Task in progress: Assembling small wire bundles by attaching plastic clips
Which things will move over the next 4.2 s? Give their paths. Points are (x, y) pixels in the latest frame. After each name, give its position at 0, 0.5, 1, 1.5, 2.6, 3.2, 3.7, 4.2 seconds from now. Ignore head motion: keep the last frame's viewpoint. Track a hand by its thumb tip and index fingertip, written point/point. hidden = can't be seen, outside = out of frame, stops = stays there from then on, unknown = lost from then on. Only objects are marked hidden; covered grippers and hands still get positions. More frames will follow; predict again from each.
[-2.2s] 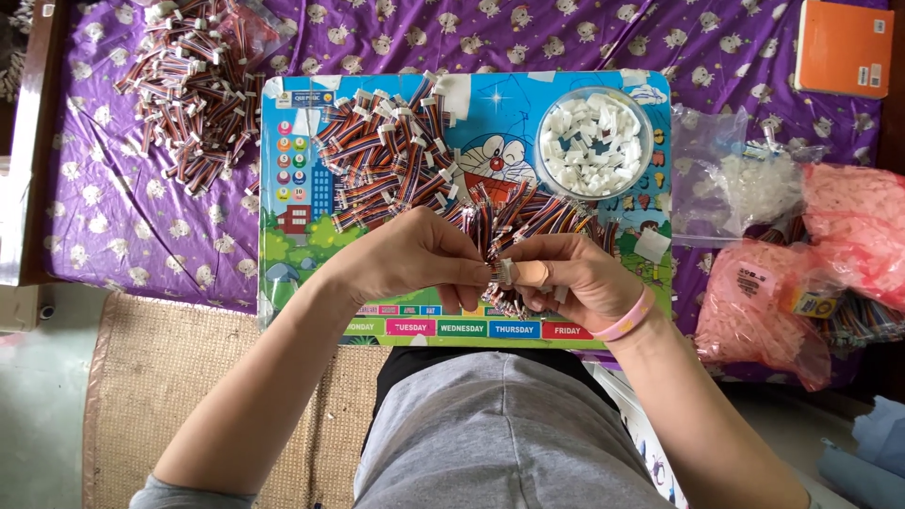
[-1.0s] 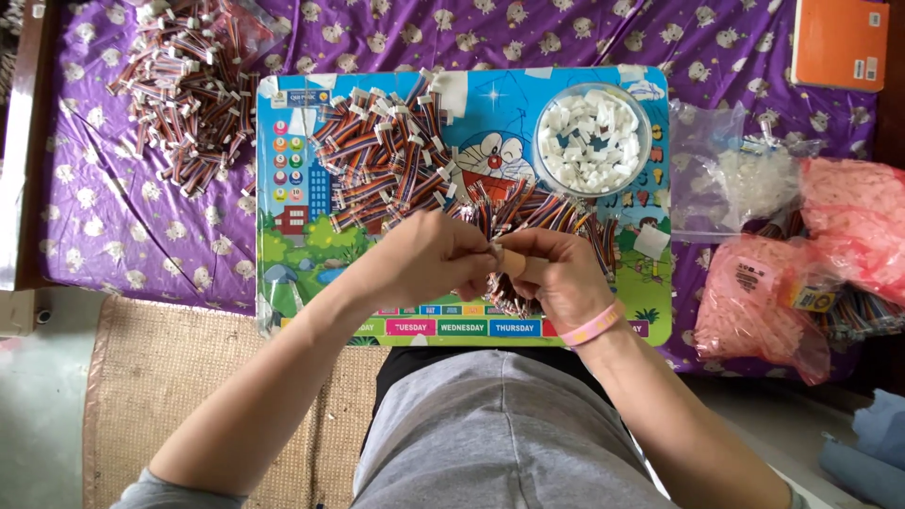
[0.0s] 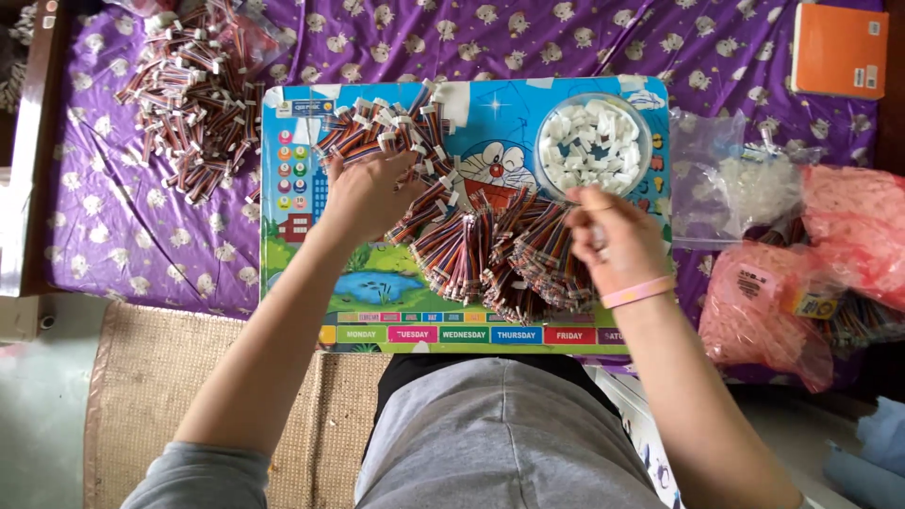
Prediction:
multicolored wire bundle: hidden (498, 216) (498, 218) (499, 283) (495, 268) (490, 276) (469, 283) (484, 276)
left hand: (424, 179)/(414, 160) (503, 219)/(496, 229) (516, 231)/(526, 238) (533, 274)/(529, 296) (499, 272)/(508, 277) (495, 281)/(503, 288) stops
right hand: (586, 189)/(570, 192) (517, 229)/(505, 242) (490, 273)/(509, 296) (504, 239)/(495, 238) (514, 262)/(503, 244) (525, 270)/(506, 257) (528, 272)/(511, 254) (520, 271)/(506, 254)

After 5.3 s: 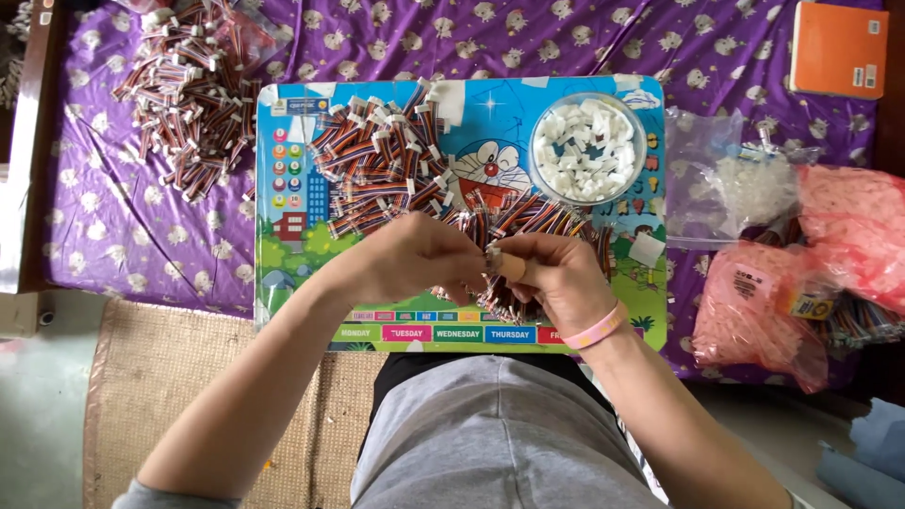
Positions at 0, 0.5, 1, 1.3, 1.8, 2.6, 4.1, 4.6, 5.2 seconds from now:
multicolored wire bundle: hidden hidden hidden hidden hidden (500, 228) (483, 252) (485, 262) (452, 271)
left hand: (485, 266)/(489, 284) (480, 247)/(478, 272) (483, 254)/(484, 273) (481, 255)/(481, 267) (437, 192)/(417, 172) (498, 244)/(522, 236) (480, 252)/(491, 264) (488, 264)/(496, 276) (484, 265)/(490, 272)
right hand: (495, 261)/(494, 247) (497, 261)/(492, 245) (488, 257)/(490, 244) (487, 261)/(488, 248) (586, 184)/(573, 191) (508, 260)/(501, 263) (518, 253)/(502, 228) (508, 264)/(498, 244) (522, 250)/(505, 235)

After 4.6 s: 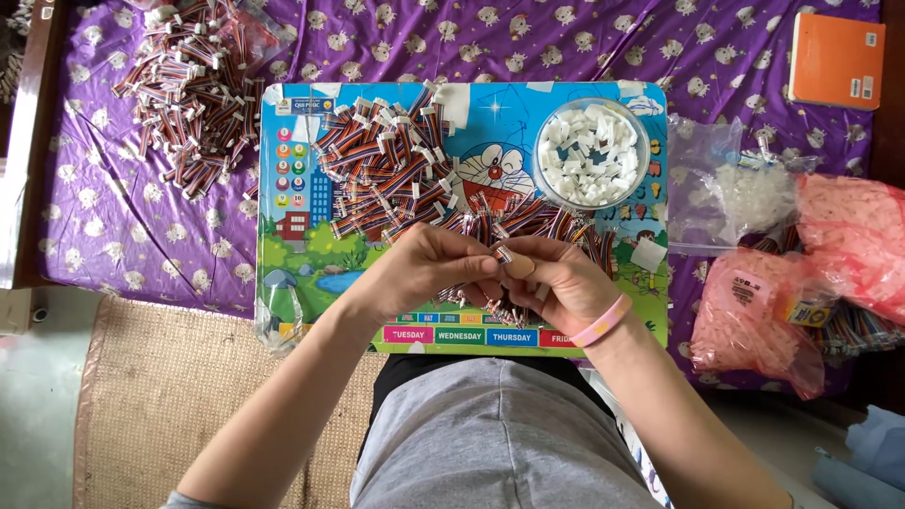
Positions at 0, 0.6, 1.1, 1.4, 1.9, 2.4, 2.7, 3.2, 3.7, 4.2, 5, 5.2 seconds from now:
multicolored wire bundle: (492, 263) (460, 272) (459, 271) (460, 271) (475, 268) (482, 267) (483, 269) (483, 261) (481, 256) hidden hidden hidden
multicolored wire bundle: hidden hidden hidden hidden hidden hidden hidden hidden hidden hidden (487, 210) (473, 230)
left hand: (497, 265)/(505, 278) (494, 266)/(500, 273) (493, 269)/(495, 278) (492, 270)/(493, 281) (493, 273)/(493, 279) (493, 269)/(493, 277) (493, 269)/(488, 279) (491, 259)/(494, 272) (476, 252)/(478, 263) (505, 236)/(496, 227) (498, 223)/(499, 245) (480, 205)/(500, 214)
right hand: (515, 266)/(504, 246) (530, 252)/(513, 237) (525, 258)/(508, 240) (522, 260)/(508, 240) (525, 262)/(510, 248) (512, 264)/(504, 251) (500, 269)/(496, 259) (496, 264)/(497, 250) (490, 253)/(485, 244) (573, 190)/(562, 190) (485, 260)/(483, 257) (510, 258)/(499, 259)

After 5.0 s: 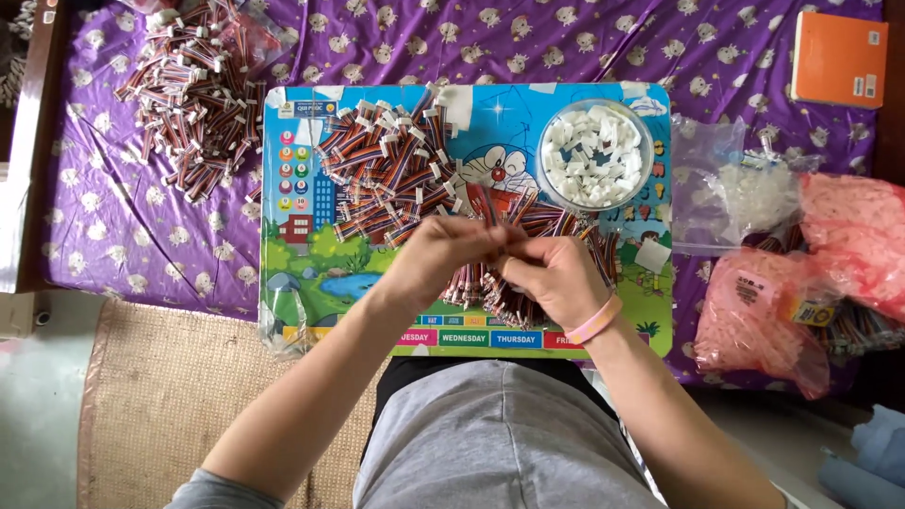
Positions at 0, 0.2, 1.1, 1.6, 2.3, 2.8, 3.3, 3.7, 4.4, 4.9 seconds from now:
multicolored wire bundle: (491, 215) (477, 236) (492, 263) (483, 268) (444, 290) (444, 289) (475, 281) (480, 283) (481, 273) (469, 277)
white plastic clip: hidden hidden hidden (494, 257) (496, 276) (496, 277) (494, 275) (495, 278) (492, 268) (497, 264)
left hand: (502, 228)/(503, 250) (485, 211)/(504, 219) (491, 270)/(501, 277) (485, 274)/(496, 280) (481, 286)/(481, 296) (481, 289)/(480, 299) (482, 286)/(481, 290) (484, 286)/(483, 290) (489, 275)/(490, 285) (479, 254)/(475, 273)
right hand: (489, 265)/(487, 261) (514, 262)/(503, 263) (509, 252)/(499, 231) (506, 247)/(503, 239) (510, 275)/(497, 259) (510, 279)/(496, 262) (506, 277)/(498, 264) (495, 279)/(495, 266) (488, 272)/(490, 260) (498, 267)/(496, 253)

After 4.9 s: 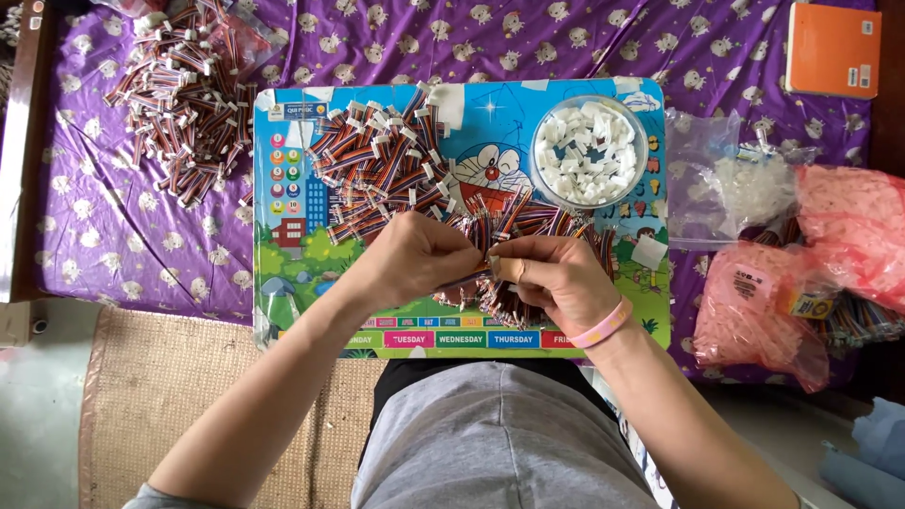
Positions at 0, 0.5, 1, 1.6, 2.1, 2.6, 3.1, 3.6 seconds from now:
multicolored wire bundle: (464, 277) (483, 267) (477, 212) hidden hidden hidden hidden hidden
multicolored wire bundle: hidden hidden hidden (511, 243) (485, 244) (500, 273) (500, 258) (500, 274)
left hand: (473, 254)/(469, 273) (486, 265)/(487, 283) (469, 225)/(475, 229) (495, 248)/(478, 252) (507, 272)/(513, 278) (519, 265)/(524, 277) (502, 263)/(511, 264) (502, 279)/(510, 291)
right hand: (493, 267)/(491, 252) (491, 264)/(489, 250) (510, 224)/(506, 217) (539, 257)/(538, 274) (488, 297)/(485, 299) (522, 245)/(509, 255) (518, 261)/(504, 229) (511, 260)/(498, 247)

